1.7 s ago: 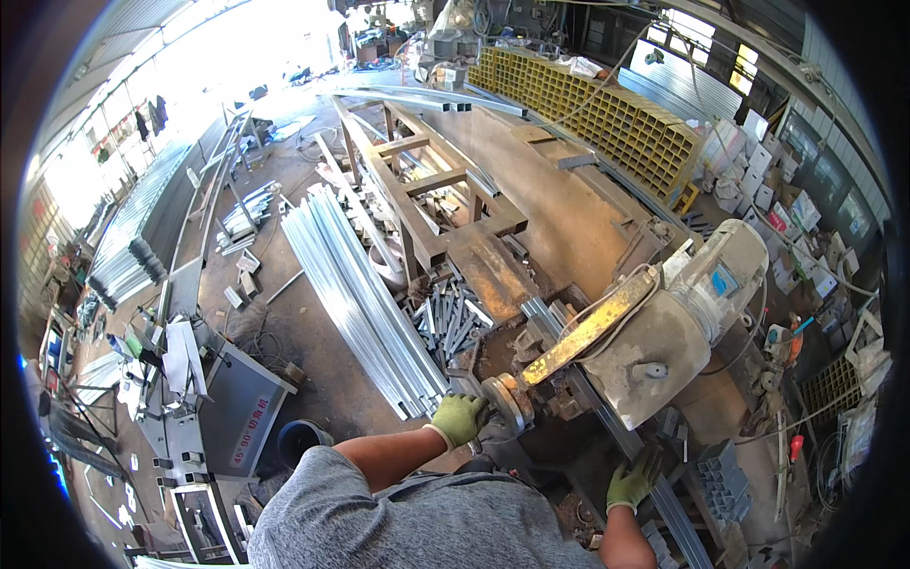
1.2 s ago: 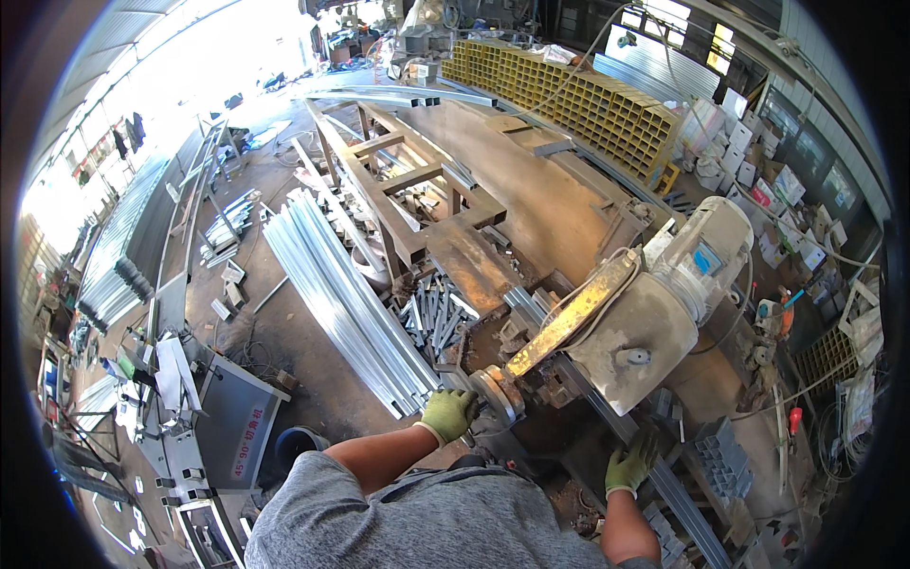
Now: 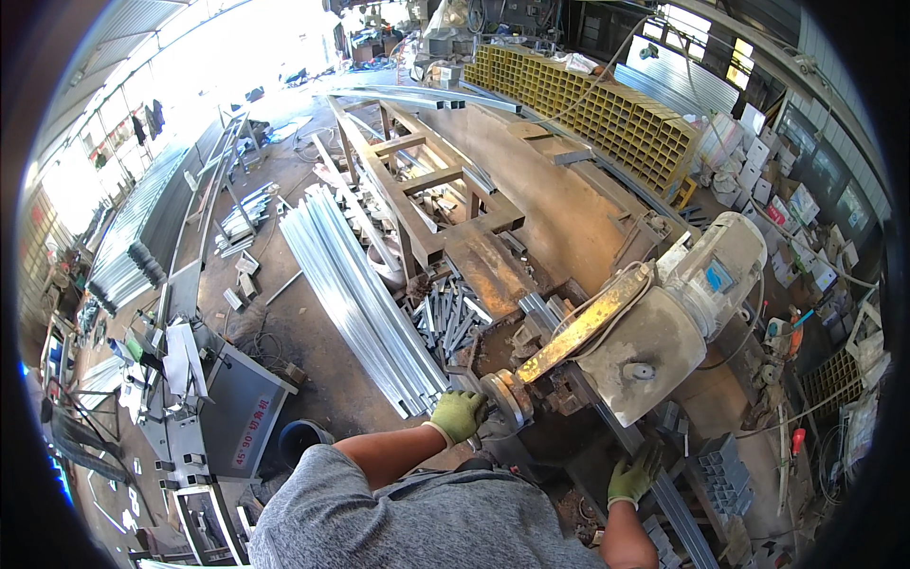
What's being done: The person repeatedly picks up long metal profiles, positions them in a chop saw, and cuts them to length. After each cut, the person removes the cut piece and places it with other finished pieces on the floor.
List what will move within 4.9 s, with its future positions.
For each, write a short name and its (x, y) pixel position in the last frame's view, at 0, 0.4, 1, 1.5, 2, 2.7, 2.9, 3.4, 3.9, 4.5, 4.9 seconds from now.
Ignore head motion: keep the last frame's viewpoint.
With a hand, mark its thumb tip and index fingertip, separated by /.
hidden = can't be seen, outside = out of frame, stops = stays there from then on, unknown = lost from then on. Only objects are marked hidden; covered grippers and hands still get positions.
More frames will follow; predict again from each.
bundle of square steel tubes: (630, 440) (630, 438) (634, 446) (647, 465) (649, 469) (647, 466) (642, 456) (641, 455) (639, 454) stops
left hand: (485, 407)/(483, 400) (484, 407)/(484, 399) (485, 408)/(481, 400) (478, 405)/(480, 398) (474, 404)/(476, 396) (477, 404)/(477, 397) (479, 404)/(479, 397) (478, 403)/(478, 397) (472, 404)/(472, 390) (459, 384)/(451, 378) (503, 323)/(512, 290)

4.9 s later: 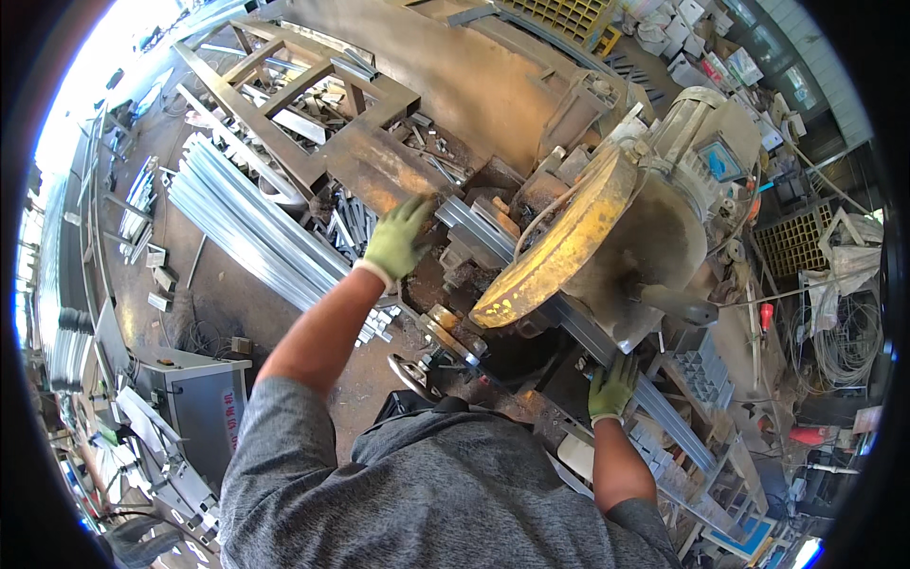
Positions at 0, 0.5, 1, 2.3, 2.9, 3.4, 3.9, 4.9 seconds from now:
bundle of square steel tubes: (607, 354) (620, 372) (615, 371) (662, 409) (677, 415) (696, 429) (705, 533) outside
bunch of short tube offcuts: (469, 225) (430, 184) (317, 221) hidden hidden hidden hidden hidden
left hand: (423, 243)/(424, 201) (396, 176)/(416, 159) (295, 238)/(295, 219) (591, 365)/(617, 340) (604, 363)/(625, 345) (633, 386)/(654, 370) (657, 504)/(694, 494) (584, 543)/(607, 554)
right hand: (599, 367)/(625, 347) (599, 372)/(623, 355) (600, 375)/(622, 358) (585, 449)/(595, 433) (588, 460)/(597, 447) (619, 467)/(620, 456) (697, 551)/(707, 524) outside

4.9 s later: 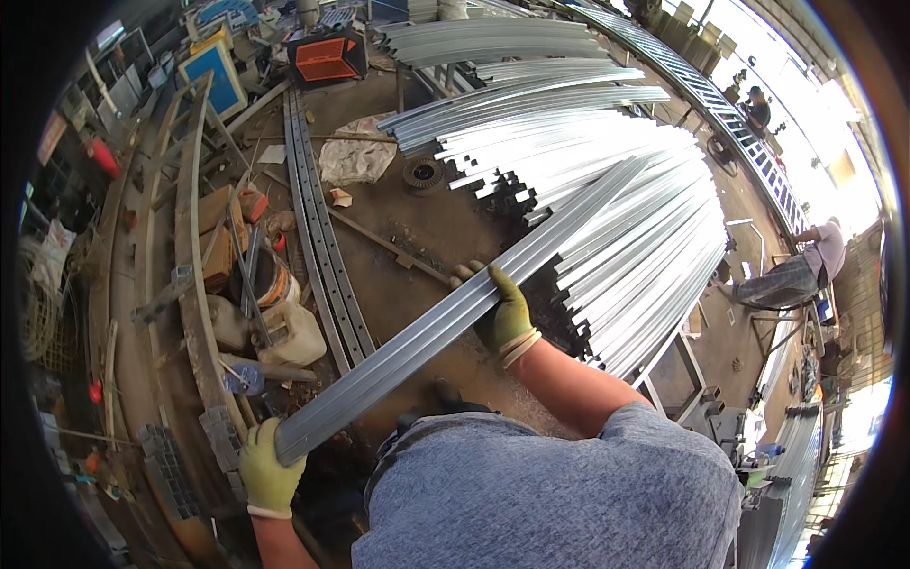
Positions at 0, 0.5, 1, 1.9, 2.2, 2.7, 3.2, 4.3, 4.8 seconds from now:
bundle of square steel tubes: (476, 296) (566, 187) (539, 197) hidden hidden hidden hidden hidden hidden
left hand: (305, 449)/(278, 418) (488, 261)/(477, 213) (374, 414)/(358, 404) (359, 450)/(347, 448) (335, 445)/(326, 450) (284, 446)/(277, 450) (259, 427)/(253, 430) (259, 442)/(257, 444) (271, 455)/(271, 451)
right hand: (493, 269)/(470, 265) (525, 269)/(494, 269) (460, 297)/(446, 262) (422, 314)/(403, 302) (381, 356)/(377, 347) (367, 359)/(358, 345) (363, 362)/(346, 338) stops

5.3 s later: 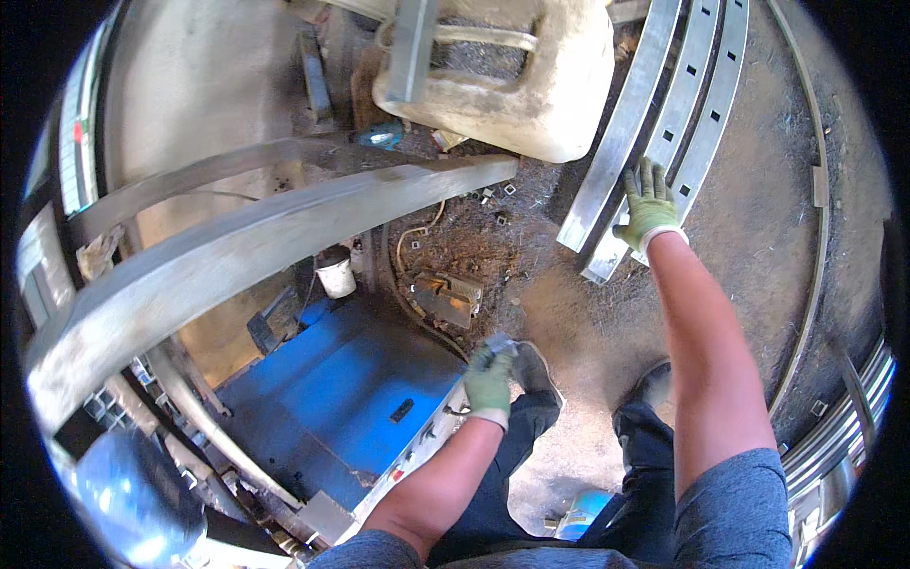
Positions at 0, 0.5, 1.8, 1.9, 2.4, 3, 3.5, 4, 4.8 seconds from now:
small square tube piece: (499, 346) (601, 510) (221, 544) (221, 544) hidden hidden hidden hidden hidden
left hand: (507, 349)/(501, 343) (606, 529)/(592, 501) (258, 562)/(189, 513) (266, 564)/(175, 507) (231, 558)/(161, 498) outside outside outside (248, 564)/(246, 558)
right hand: (620, 231)/(633, 169) (644, 389)/(654, 378) (653, 551)/(685, 511) (643, 555)/(676, 514) outside/(591, 544) outside/(421, 557) (406, 564)/(410, 547) (356, 552)/(362, 541) (356, 548)/(360, 534)

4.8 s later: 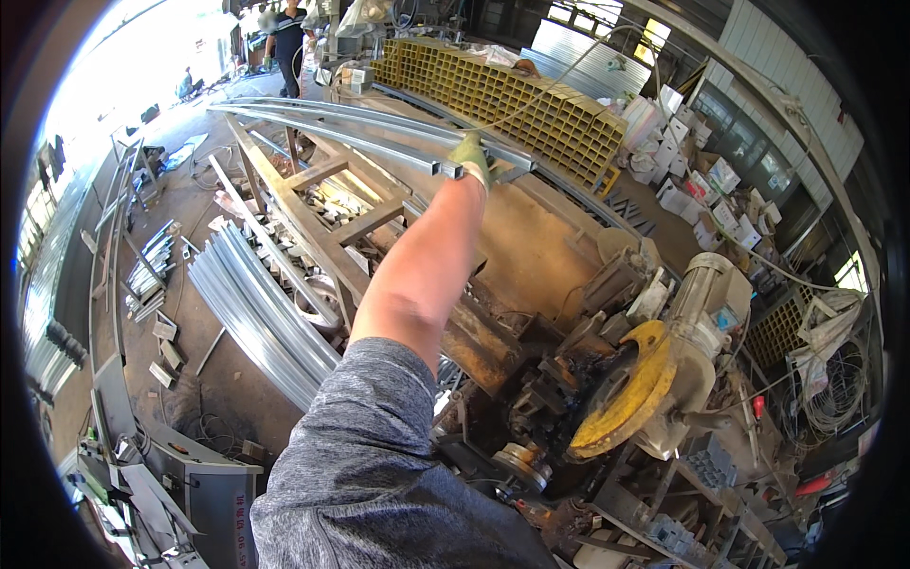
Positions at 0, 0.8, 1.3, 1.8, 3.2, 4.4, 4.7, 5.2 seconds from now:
pair of long steel tubes: (391, 122) (386, 244) (411, 307) (421, 294) (421, 289) (451, 315) (459, 331) (486, 356)
left hand: (468, 128)/(479, 140) (511, 340)/(509, 339) (501, 387)/(502, 380) (523, 382)/(533, 381) (450, 336)/(458, 305) (481, 360)/(496, 336) (458, 333)/(468, 308) (475, 352)/(490, 324)
right hand: (532, 507)/(533, 505) (534, 516)/(536, 511) (562, 536)/(561, 525) (527, 421)/(547, 396) (513, 434)/(534, 406) (498, 450)/(506, 433) (503, 463)/(511, 449) (497, 461)/(501, 448)

